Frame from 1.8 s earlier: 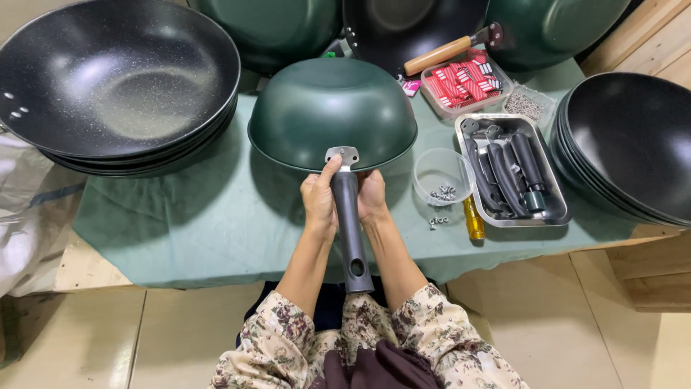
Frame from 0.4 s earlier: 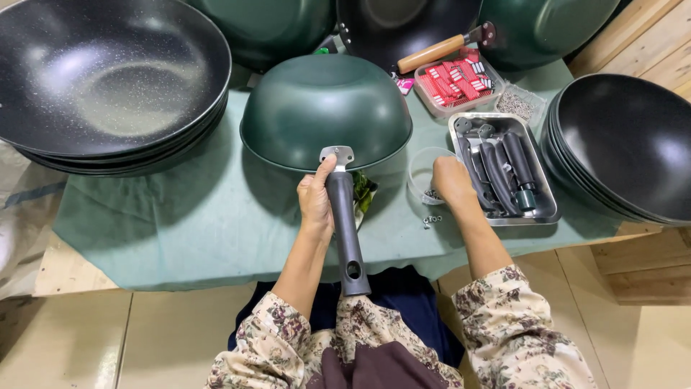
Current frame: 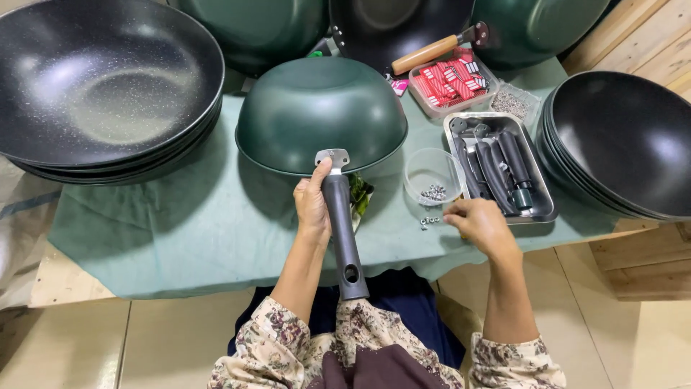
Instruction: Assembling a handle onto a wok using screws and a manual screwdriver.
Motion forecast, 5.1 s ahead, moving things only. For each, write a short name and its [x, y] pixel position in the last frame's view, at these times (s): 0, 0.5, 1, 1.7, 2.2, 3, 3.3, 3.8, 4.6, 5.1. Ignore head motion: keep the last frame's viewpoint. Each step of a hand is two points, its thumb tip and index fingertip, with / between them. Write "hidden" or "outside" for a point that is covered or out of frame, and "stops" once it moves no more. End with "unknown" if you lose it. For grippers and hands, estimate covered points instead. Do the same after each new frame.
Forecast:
small metal nut: [437, 219] [436, 218] [427, 196] hidden hidden hidden [329, 164] hidden hidden hidden
left hand: [328, 160]/[320, 183] [327, 161]/[317, 187] [329, 161]/[320, 185] [325, 163]/[323, 183] [324, 165]/[326, 175] stops
right hand: [449, 223]/[447, 219] [437, 219]/[435, 214] [427, 201]/[427, 194] [330, 152]/[333, 152] [327, 154]/[331, 161] [330, 159]/[329, 155] [339, 166]/[332, 175] [335, 158]/[334, 158] [334, 161]/[328, 157] [332, 162]/[327, 153]

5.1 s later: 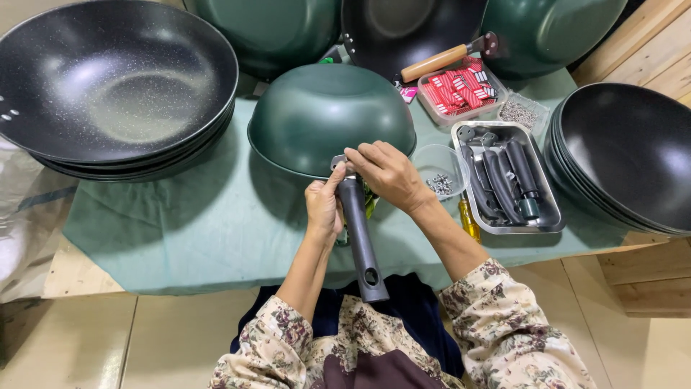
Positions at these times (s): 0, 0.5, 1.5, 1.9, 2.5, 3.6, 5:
left hand: [340, 168]/[342, 172] [339, 167]/[342, 171] [333, 172]/[340, 182] stops
right hand: [348, 158]/[344, 150] [350, 155]/[342, 149] [352, 156]/[346, 156] [345, 160]/[343, 150] [348, 161]/[348, 156] [374, 155]/[357, 161] [350, 158]/[347, 152]

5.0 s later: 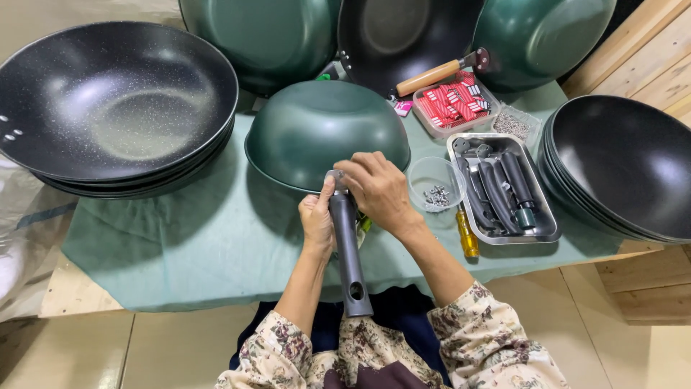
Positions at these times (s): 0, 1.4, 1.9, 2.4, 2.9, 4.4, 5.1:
small silver screw: hidden hidden [435, 234] [377, 202] hidden hidden hidden
small metal nut: hidden hidden hidden [437, 236] [437, 236] [437, 232] [393, 208]
right hand: [342, 172]/[339, 166] [440, 221]/[439, 216] [433, 239]/[432, 237] [381, 203]/[379, 194] [352, 186]/[356, 183] [443, 231]/[437, 221] [421, 215]/[425, 211]

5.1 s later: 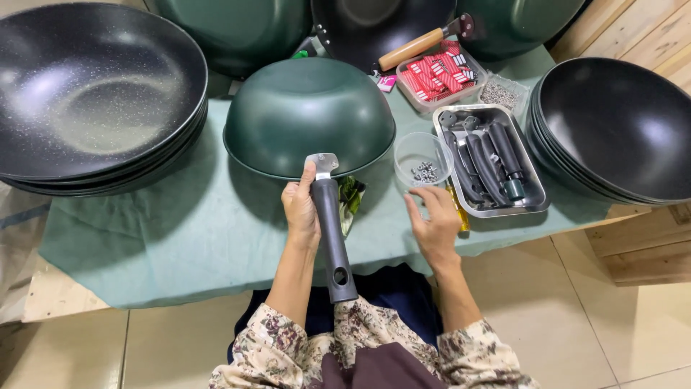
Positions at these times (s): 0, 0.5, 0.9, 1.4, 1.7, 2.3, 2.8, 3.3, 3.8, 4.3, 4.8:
small metal nut: [376, 191] [329, 169] [327, 167] [327, 167] [328, 166] [331, 166] [366, 199] [396, 226] [390, 226] [332, 168] [330, 168]
right hand: [406, 196]/[410, 192] [332, 166]/[336, 161] [330, 162]/[328, 161] [328, 165]/[335, 161] [326, 165]/[336, 160] [322, 168]/[332, 157] [363, 171]/[340, 166] [391, 202]/[388, 197] [389, 225]/[392, 222] [337, 169]/[335, 164] [328, 166]/[337, 166]

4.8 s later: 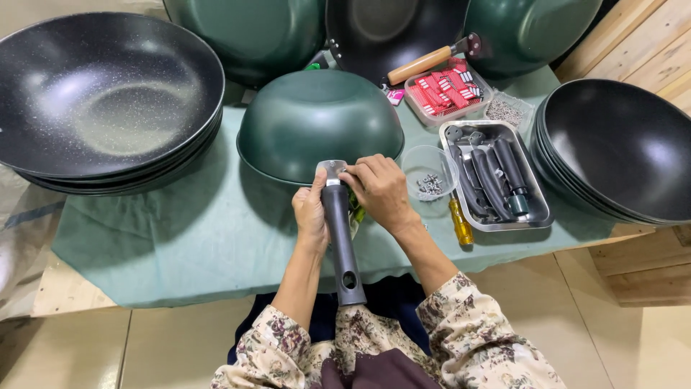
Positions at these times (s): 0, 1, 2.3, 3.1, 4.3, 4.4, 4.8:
small silver screw: hidden hidden hidden hidden [369, 204] [355, 195] hidden
right hand: [341, 171]/[350, 171] [370, 175]/[354, 176] [351, 169]/[346, 170] [384, 189]/[385, 184] [371, 205]/[370, 202] [358, 194]/[358, 193] [337, 177]/[338, 167]

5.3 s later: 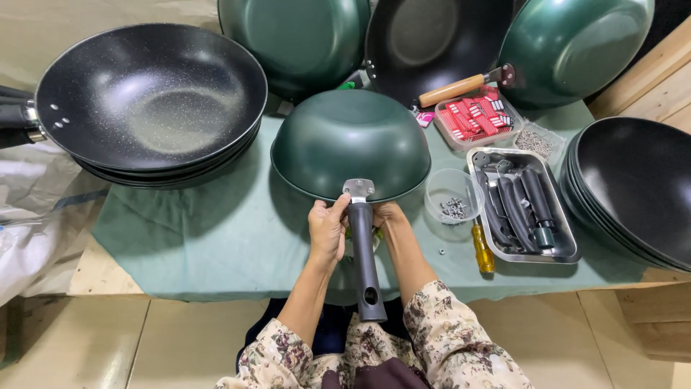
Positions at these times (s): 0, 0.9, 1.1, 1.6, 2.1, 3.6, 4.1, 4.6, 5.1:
small metal nut: [442, 252] [442, 252] [442, 252] [441, 249] [354, 192] [343, 198] stops
left hand: [346, 195]/[337, 194] [346, 199]/[339, 206] stops
right hand: [361, 178]/[356, 172] [427, 229]/[426, 222] [440, 249]/[441, 242] [439, 251]/[440, 246] [352, 191]/[353, 189] [342, 196]/[350, 196] [363, 188]/[345, 196] [379, 183]/[348, 192] [366, 186]/[347, 194]

